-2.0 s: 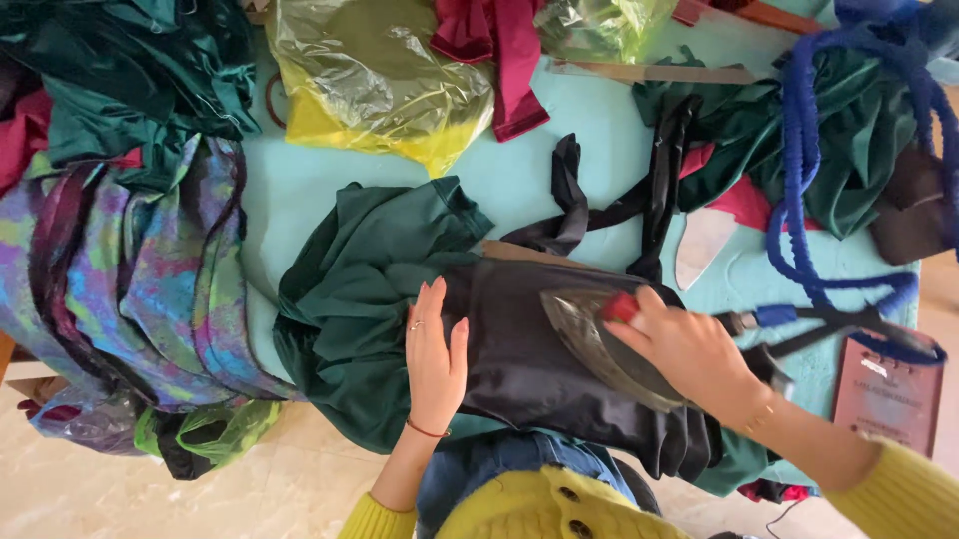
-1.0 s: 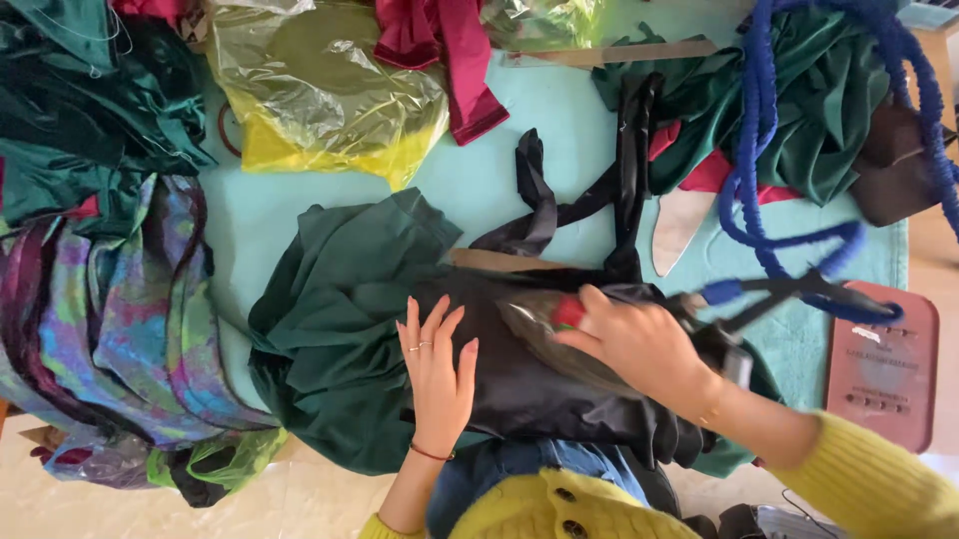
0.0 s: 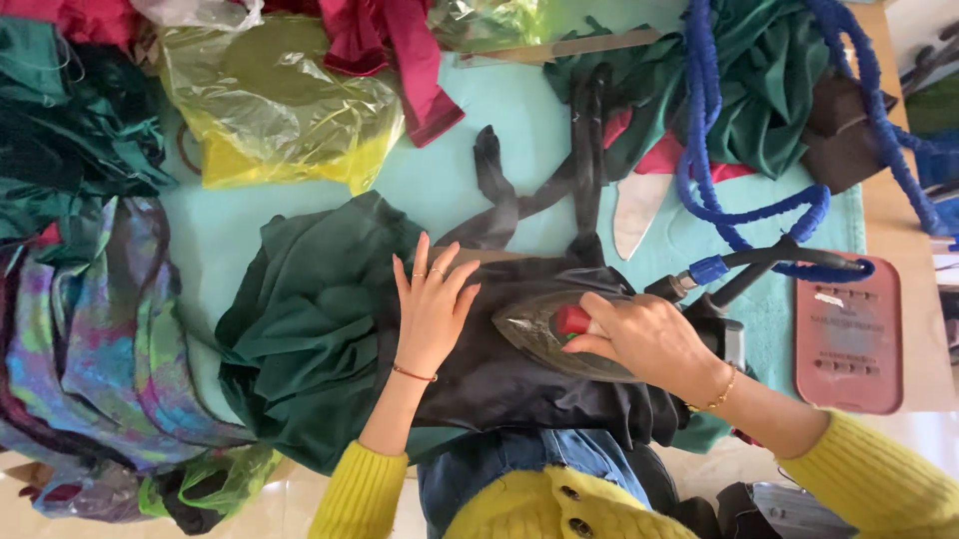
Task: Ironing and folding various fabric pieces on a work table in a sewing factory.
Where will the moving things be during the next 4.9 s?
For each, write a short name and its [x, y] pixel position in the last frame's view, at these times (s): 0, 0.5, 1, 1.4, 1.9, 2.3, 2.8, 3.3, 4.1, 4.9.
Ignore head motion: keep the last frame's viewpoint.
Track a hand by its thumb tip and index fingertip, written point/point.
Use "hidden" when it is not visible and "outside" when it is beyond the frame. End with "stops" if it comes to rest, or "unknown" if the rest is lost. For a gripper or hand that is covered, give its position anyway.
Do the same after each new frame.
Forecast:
steam iron with red handle: [584, 335] [824, 350] [876, 330] stops
black pressing cloth: [509, 359] [529, 349] [607, 329] [475, 45] [474, 51] [474, 51] [474, 51] [474, 51] [474, 51] [477, 36]
left hand: [476, 285]/[475, 266] [496, 289]/[492, 297] [612, 191]/[610, 201] [478, 102]/[435, 56] [517, 334]/[525, 289] [482, 316]/[475, 271] [491, 232]/[472, 217] [495, 210]/[478, 207] [482, 169]/[476, 161] [451, 101]/[451, 101]
right hand: [572, 353]/[593, 315] [847, 313]/[849, 305] [914, 279]/[923, 273] [724, 311]/[734, 282] [556, 325]/[553, 281] [628, 317]/[634, 278] [617, 327]/[624, 290] [624, 325]/[632, 289] [619, 320]/[627, 282] [659, 358]/[666, 321]

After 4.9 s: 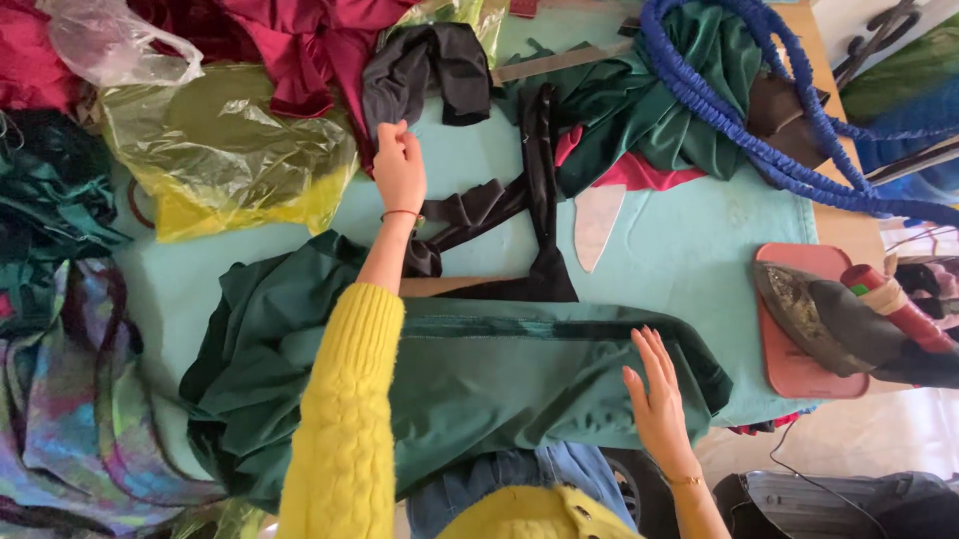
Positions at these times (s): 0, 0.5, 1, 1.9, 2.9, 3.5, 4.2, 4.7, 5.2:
black pressing cloth: [424, 70] [428, 74] [686, 402] [605, 439] [614, 449] [553, 471] [533, 469] [550, 461] [543, 459]
left hand: [403, 136]/[404, 135] [421, 157]/[407, 131] [618, 518]/[687, 488] [578, 421]/[578, 411] [590, 397]/[593, 403] [560, 436]/[579, 438] [528, 436]/[522, 441] [538, 461]/[526, 451] [442, 443]/[434, 444]
right hand: [628, 373]/[632, 335] [613, 374]/[617, 333] [709, 374]/[740, 373] [629, 404]/[651, 423] [616, 424]/[614, 422] [534, 468]/[527, 457] [552, 489]/[539, 450] [564, 475]/[574, 469] [652, 447]/[644, 442]

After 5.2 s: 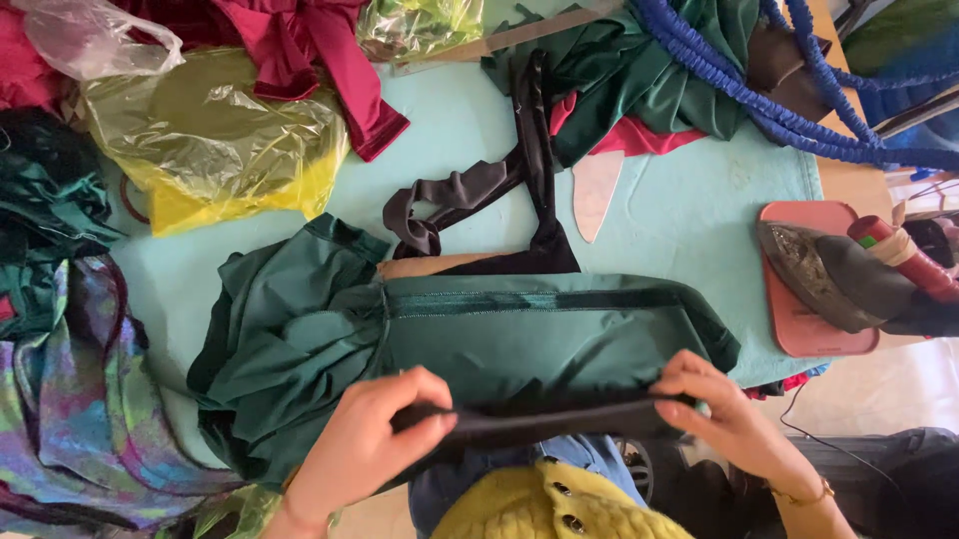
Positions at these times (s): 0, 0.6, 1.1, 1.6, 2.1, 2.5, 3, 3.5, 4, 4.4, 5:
steam iron with red handle: [845, 275] [845, 275] [845, 266] [759, 299] [516, 322] [553, 332] [555, 329] [557, 331] [573, 332] [679, 334] [814, 289]
black pressing cloth: [551, 421] [541, 345] [523, 358] [523, 358] [523, 358] [523, 358] [523, 358] [523, 358] [523, 358] [523, 358] [579, 346]
left hand: [449, 411]/[441, 412] [546, 338]/[534, 290] [569, 349]/[554, 298] [472, 341]/[448, 298] [432, 322]/[416, 295] [424, 318]/[409, 295] [423, 317]/[410, 297] [424, 316]/[410, 295] [424, 312]/[406, 286] [424, 302]/[408, 279] [554, 338]/[552, 336]
right hand: [661, 406]/[653, 401] [543, 329]/[538, 284] [813, 243]/[870, 199] [764, 283]/[776, 250] [508, 323]/[529, 290] [552, 327]/[579, 302] [550, 331]/[572, 294] [549, 333]/[573, 296] [561, 340]/[584, 298] [678, 320]/[697, 294] [808, 256]/[822, 241]

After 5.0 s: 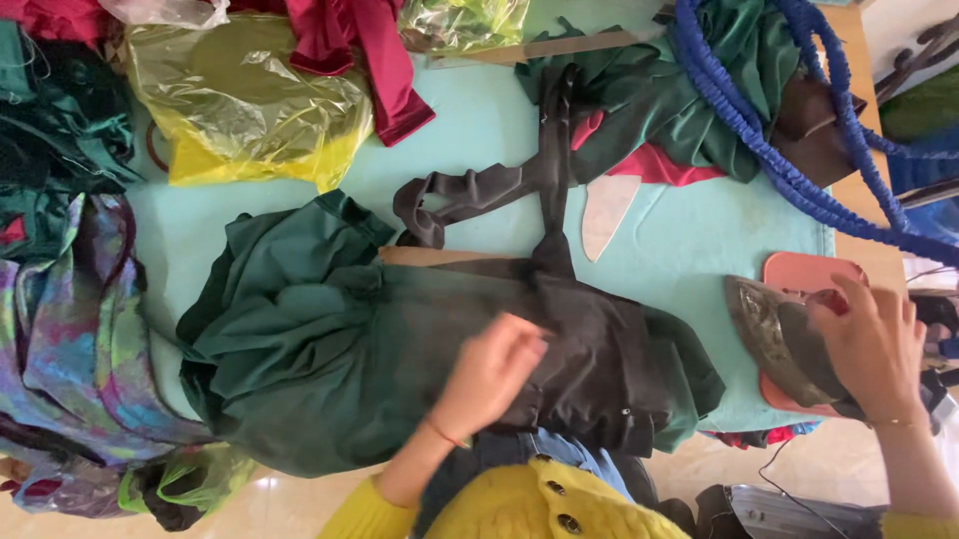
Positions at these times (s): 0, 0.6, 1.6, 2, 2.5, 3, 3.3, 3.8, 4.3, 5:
black pressing cloth: [562, 359] [725, 295] [690, 278] stops
dark green velvet garment: [337, 341] [337, 341] [361, 367] [406, 355] [338, 255] [331, 279] [323, 280] [305, 288] [298, 286] [309, 257]
left hand: [538, 347]/[538, 345] [524, 323]/[522, 314] [469, 387]/[453, 388] [241, 291]/[257, 291] [31, 123]/[44, 118] [410, 362]/[389, 345] [417, 364]/[407, 355] [401, 331]/[395, 329] [330, 336]/[321, 327] [259, 184]/[272, 172]
right hand: [808, 309]/[824, 296] [836, 257]/[828, 203] [680, 389]/[687, 369] [790, 347]/[800, 336] [530, 432]/[536, 407] [531, 307]/[528, 280] [503, 305]/[497, 284] [481, 270]/[481, 273] [493, 246]/[469, 235] [565, 126]/[506, 88]

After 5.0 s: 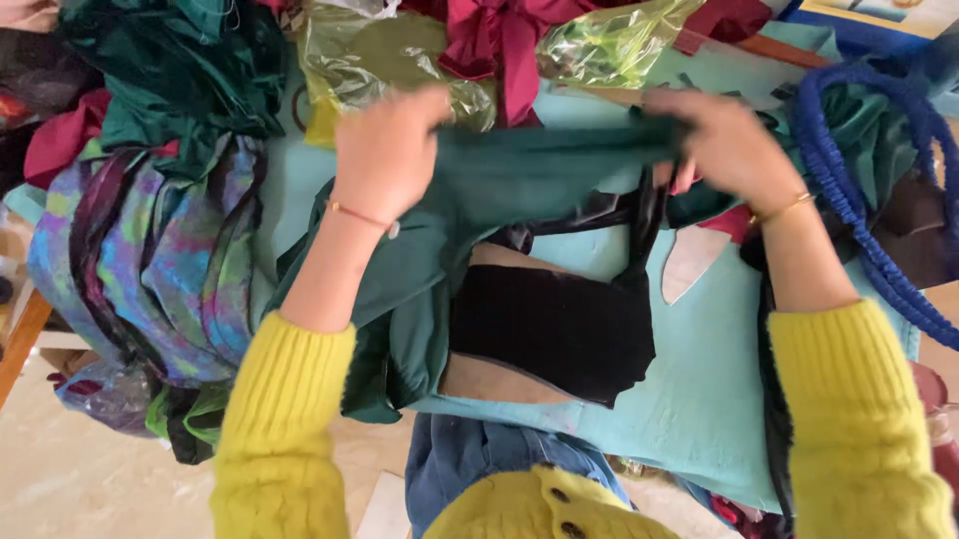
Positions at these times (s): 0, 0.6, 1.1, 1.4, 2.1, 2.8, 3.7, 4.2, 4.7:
black pressing cloth: [770, 367] [770, 367] [770, 367] [770, 367] [770, 367] [770, 367] [770, 367] [770, 367] [787, 329]
dark green velvet garment: [427, 225] [448, 247] [449, 243] [448, 248] [454, 248] [454, 248] [463, 249] [473, 247] [473, 247]
left hand: [418, 148]/[433, 141] [488, 326]/[521, 302] [498, 307]/[523, 294] [498, 335]/[516, 313] [548, 383]/[558, 326] [538, 370]/[540, 331] [487, 310]/[482, 318] [363, 296]/[378, 300] [563, 377]/[569, 325]
right hand: [700, 160]/[649, 115] [663, 335]/[644, 282] [672, 308]/[642, 281] [660, 329]/[638, 289] [596, 356]/[603, 312] [572, 373]/[577, 326] [601, 385]/[596, 362] [588, 375]/[590, 343] [760, 346]/[782, 342]

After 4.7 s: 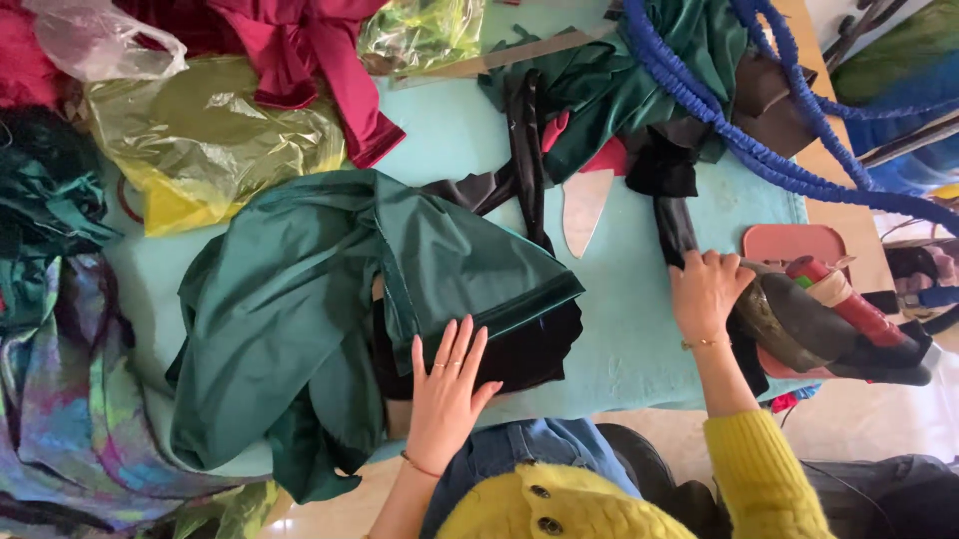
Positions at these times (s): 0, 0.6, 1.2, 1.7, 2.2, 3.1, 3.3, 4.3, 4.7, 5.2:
steam iron with red handle: [817, 317] [817, 317] [817, 317] [817, 317] [817, 317] [817, 317] [817, 317] [817, 317] [817, 317] [795, 311]
black pressing cloth: [686, 247] [611, 350] [528, 296] [499, 240] [304, 274] [380, 301] [352, 290] [463, 325] stops
dark green velvet garment: [352, 296] [352, 296] [352, 296] [352, 296] [360, 326] [269, 298] stops
left hand: [498, 380]/[483, 329] [643, 311]/[655, 258] [594, 244]/[592, 246] [378, 172]/[356, 160] [301, 249]/[277, 269] [393, 270]/[403, 262] [330, 246]/[334, 224] [469, 426]/[459, 408] [492, 380]/[459, 326] [445, 397]/[406, 361]
right hand: [672, 269]/[689, 258] [657, 299]/[657, 299] [614, 265]/[589, 183] [598, 156]/[600, 111] [508, 258]/[499, 226] [432, 299]/[405, 204] [432, 279]/[419, 246] [568, 324]/[561, 303] [535, 344]/[531, 290] [788, 293]/[824, 260]

